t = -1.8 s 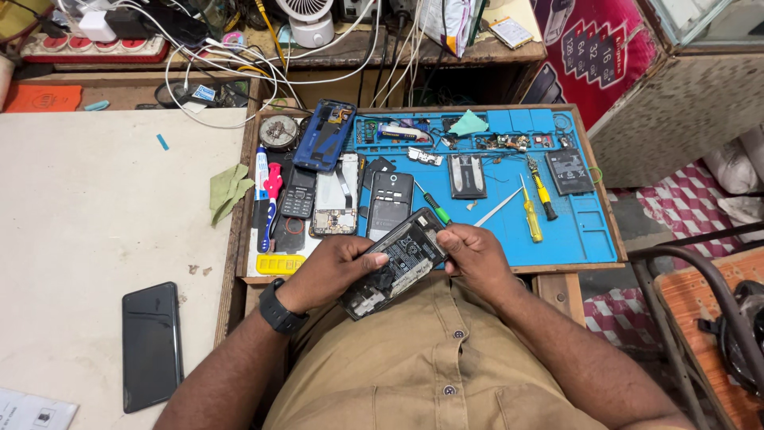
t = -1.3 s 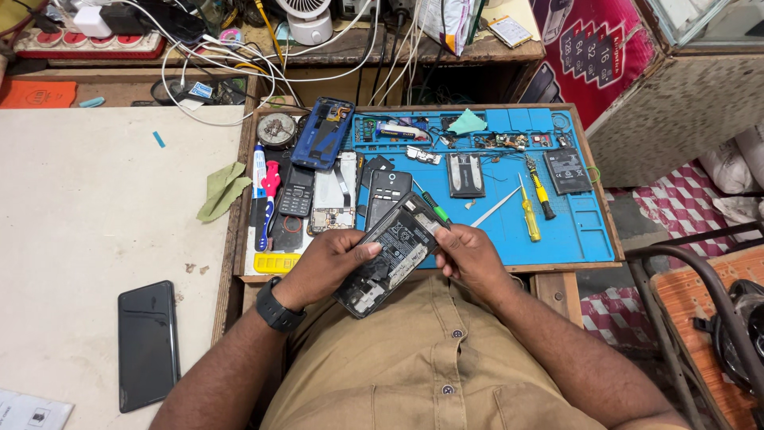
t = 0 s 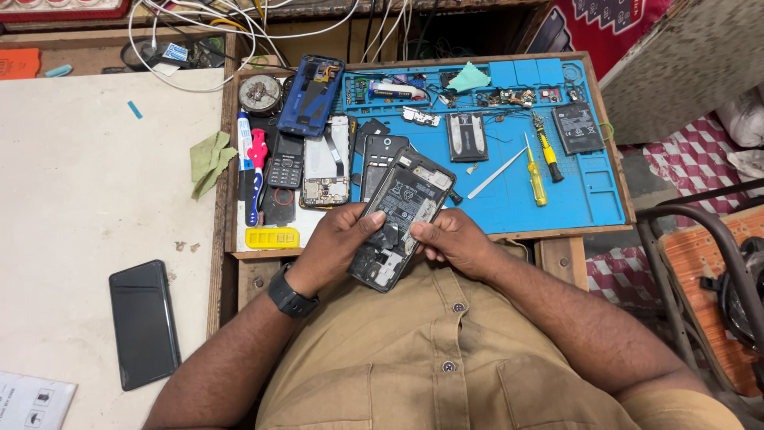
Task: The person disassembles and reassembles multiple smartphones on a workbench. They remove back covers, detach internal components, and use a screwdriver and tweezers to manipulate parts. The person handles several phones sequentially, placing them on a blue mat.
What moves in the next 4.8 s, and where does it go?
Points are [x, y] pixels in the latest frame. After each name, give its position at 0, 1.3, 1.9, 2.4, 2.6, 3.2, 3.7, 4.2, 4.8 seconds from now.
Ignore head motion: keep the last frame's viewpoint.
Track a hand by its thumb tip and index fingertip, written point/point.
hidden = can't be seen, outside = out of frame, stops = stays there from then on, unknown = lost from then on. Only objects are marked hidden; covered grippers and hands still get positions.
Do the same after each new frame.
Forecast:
opened smartphone with exposed battery: [401, 220] [421, 198] [379, 213] [393, 208] [413, 205] [447, 179] [453, 168] [391, 179] [280, 146]
black phone with round camera and no back cover: [380, 161] [380, 161] [380, 161] [380, 161] [380, 161] [390, 172] [391, 188] hidden hidden
grey and white toothbrush: [423, 190] [423, 190] [423, 190] [423, 190] [423, 190] [423, 190] [423, 190] [422, 178] [420, 167]
left hand: [379, 216]/[391, 228] [365, 215]/[376, 227] [312, 187]/[332, 197] [334, 189]/[351, 185] [342, 180]/[357, 165] [413, 223]/[373, 160] [394, 190]/[387, 184] [386, 176]/[388, 175] [277, 149]/[280, 137]
right hand: [415, 226]/[418, 249] [429, 219]/[423, 234] [440, 208]/[429, 224] [453, 204]/[435, 199] [460, 212]/[448, 207] [469, 202]/[470, 192] [472, 192]/[472, 185] [416, 213]/[428, 209] [441, 198]/[440, 184]

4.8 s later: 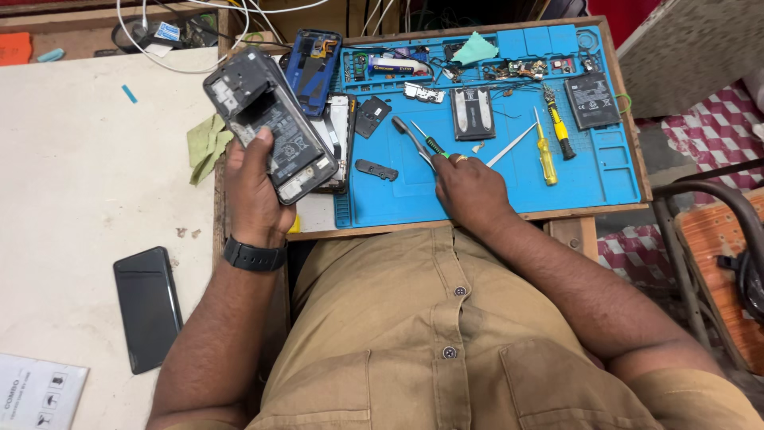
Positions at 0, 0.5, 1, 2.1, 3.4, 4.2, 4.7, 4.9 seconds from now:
opened smartphone with exposed battery: [270, 125] [220, 111] [241, 128] [261, 135] [266, 139] [254, 140] stops
grey and white toothbrush: [419, 147] [434, 113] [446, 127] stops
squarish black plastic cover plate: [371, 116] [371, 116] [385, 139] [383, 146] [386, 150] [360, 183] [319, 204] [315, 205]
narrow black plastic speaker module: [376, 170] [376, 170] [376, 170] [362, 192] [384, 155] [356, 179] hidden hidden
left hand: [267, 129]/[270, 116] [212, 117]/[220, 105] [218, 121]/[228, 107] [242, 127]/[249, 115] [238, 127]/[245, 117] [208, 124]/[225, 127] [210, 126]/[227, 128] [204, 128]/[222, 128]
right hand: [441, 179]/[439, 164] [428, 151]/[432, 140] [398, 157]/[391, 134] [392, 189]/[373, 184] [393, 169]/[398, 141] [370, 197]/[363, 171] [329, 221]/[319, 194] [326, 221]/[310, 185]

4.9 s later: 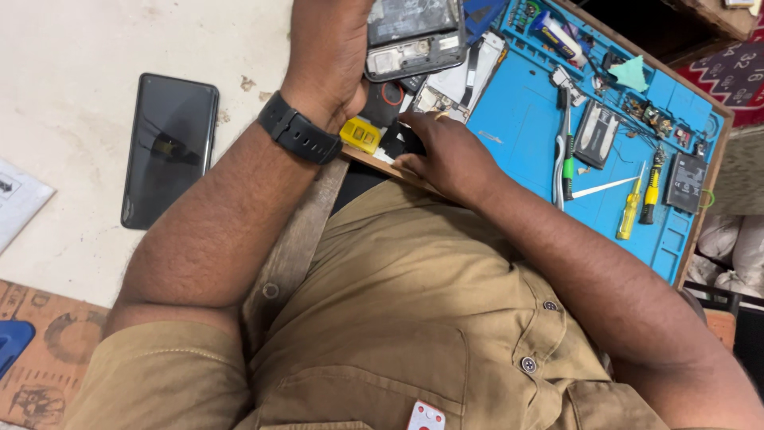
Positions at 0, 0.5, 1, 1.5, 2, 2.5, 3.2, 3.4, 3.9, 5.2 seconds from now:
opened smartphone with exposed battery: [414, 33] [414, 36] [413, 40] [487, 101] [509, 110] [508, 107] [499, 106] [497, 108] [497, 106] [495, 97]
blue phone back cover: [482, 17] [482, 17] [482, 17] [482, 17] [482, 17] outside [411, 22] [412, 35] [422, 31] [422, 31]
left hand: outside outside outside [486, 103]/[476, 91] [489, 94]/[483, 63] [456, 35]/[459, 33] [352, 90]/[368, 87] [355, 107]/[365, 96] [418, 140]/[437, 82] [419, 136]/[430, 97]
right hand: [401, 163]/[403, 116] [417, 168]/[397, 140] [415, 161]/[405, 142] [492, 131]/[471, 121] [496, 127]/[494, 121] [493, 132]/[518, 121] [486, 138]/[517, 108] [484, 140]/[517, 108] [488, 139]/[514, 99] [560, 89]/[570, 73]

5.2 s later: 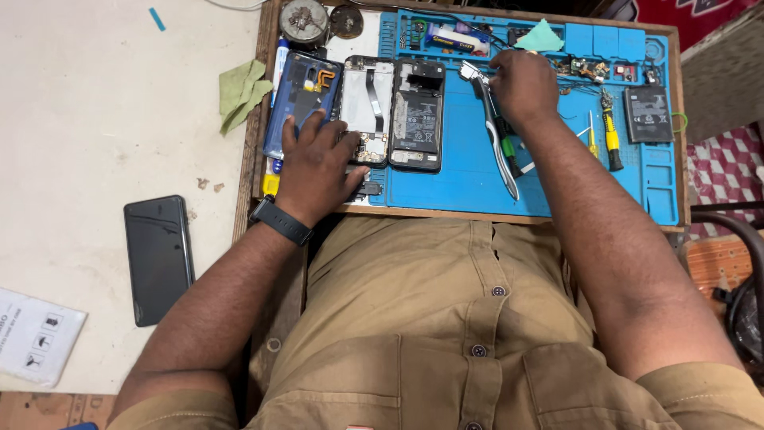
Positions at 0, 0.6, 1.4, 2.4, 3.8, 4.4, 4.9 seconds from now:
green and black screwdriver: [506, 143] [506, 143] [506, 143] [506, 143] [455, 131] [353, 109] [334, 104]
grey and white toothbrush: [495, 137] [495, 137] [495, 137] [472, 134] [360, 75] stops
silver metal shield bracket: [475, 74] [471, 71] [360, 80] [364, 88] stops
left hand: [362, 173]/[356, 139] [362, 163]/[353, 130] [344, 76]/[346, 82] [402, 151]/[395, 141] [413, 152]/[408, 142] [359, 110]/[367, 124] [351, 116]/[356, 116]
right hand: [488, 82]/[492, 65] [480, 80]/[490, 77] [449, 126]/[448, 123] [461, 158]/[475, 139] [452, 165]/[465, 158] [495, 125]/[530, 96] [529, 104]/[543, 70]

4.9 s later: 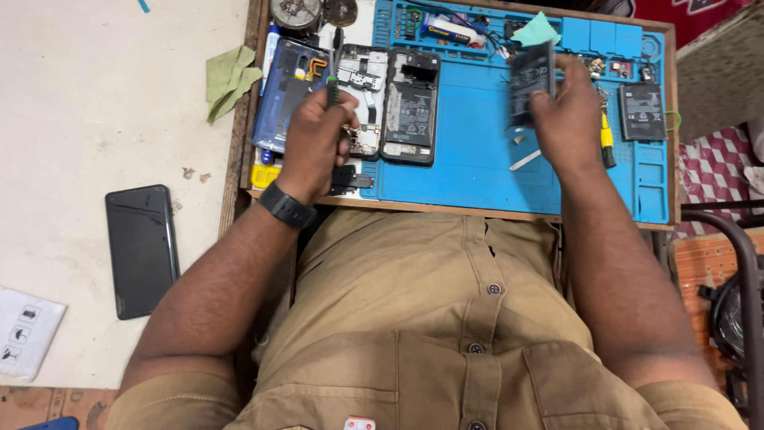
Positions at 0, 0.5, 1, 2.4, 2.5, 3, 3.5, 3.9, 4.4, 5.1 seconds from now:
green and black screwdriver: [332, 93] [369, 121] [365, 124] [397, 83] [391, 101] [372, 123] [372, 130] [376, 133] [376, 137] [369, 124]
metal tweezers: [526, 159] [526, 159] [526, 159] [526, 159] [526, 159] [526, 159] [526, 159] [526, 159] [526, 159] [515, 124]
translucent yellow screwdriver: [587, 159] [587, 159] [587, 159] [587, 159] [587, 159] [587, 159] [609, 127] [643, 117] [701, 91] [701, 91]
yellow and black screwdriver: [606, 135] [606, 135] [606, 135] [606, 135] [606, 135] [606, 135] [612, 116] [638, 114] [665, 104] [665, 104]
black battery with silver adhesive marks: [531, 84] [411, 124] [412, 129] [420, 73] stops
black battery with printed label: [642, 112] [642, 112] [642, 112] [642, 112] [642, 112] [647, 94] [654, 93] stops
left hand: [349, 105]/[354, 105] [396, 135]/[389, 144] [397, 135]/[392, 136] [415, 98]/[396, 83] [411, 113]/[394, 98] [389, 134]/[375, 122] [391, 139]/[375, 127] [393, 145]/[377, 131] [393, 146]/[377, 134] [377, 123]/[386, 126]
right hand: [532, 96]/[548, 60] [425, 143]/[422, 125] [402, 179]/[406, 132] [602, 120]/[613, 109] [626, 120]/[647, 104] [617, 115]/[644, 101] [588, 143]/[609, 136] [603, 135]/[626, 138] [591, 146]/[593, 122] [532, 138]/[534, 118]

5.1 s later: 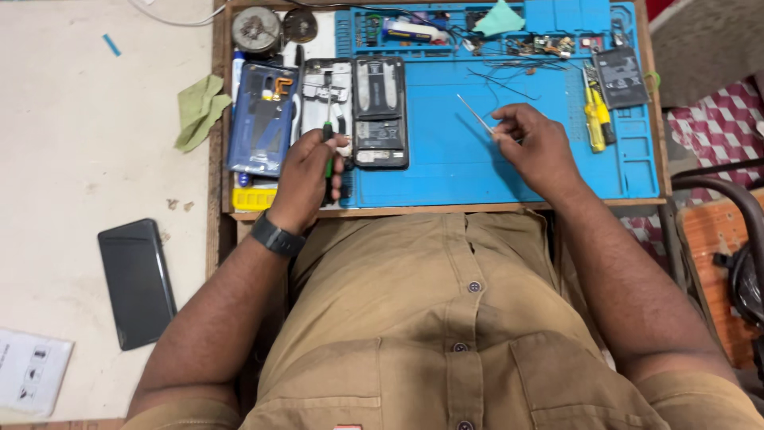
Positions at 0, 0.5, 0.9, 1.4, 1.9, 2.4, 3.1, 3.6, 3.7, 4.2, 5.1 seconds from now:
green and black screwdriver: [328, 146] [368, 173] [329, 157] [335, 158] [340, 160] [343, 160] [345, 163] [345, 164] [346, 163] [347, 164] [354, 166]
metal tweezers: [483, 122] [401, 186] [550, 113] [527, 115] [519, 123] [519, 108] [521, 92] [539, 88] [534, 81] [571, 60] [578, 45]
thin black wires: [501, 81] [501, 81] [501, 81] [501, 81] [501, 81] [494, 72] [497, 63] [500, 60] [498, 57] hidden hidden
left hand: [336, 144]/[347, 145] [392, 178]/[387, 172] [357, 157]/[359, 149] [355, 157]/[355, 151] [360, 160]/[357, 150] [362, 160]/[360, 153] [364, 163]/[362, 156] [363, 162]/[363, 152] [364, 162]/[363, 153] [365, 164]/[362, 156] [370, 166]/[368, 158]
right hand: [495, 137]/[494, 118] [402, 200]/[392, 179] [544, 112]/[550, 108] [520, 116]/[535, 116] [515, 127]/[527, 128] [513, 111]/[525, 113] [510, 96]/[519, 82] [520, 79]/[527, 72] [520, 75]/[528, 70] [548, 57]/[560, 58] [556, 51]/[564, 41]

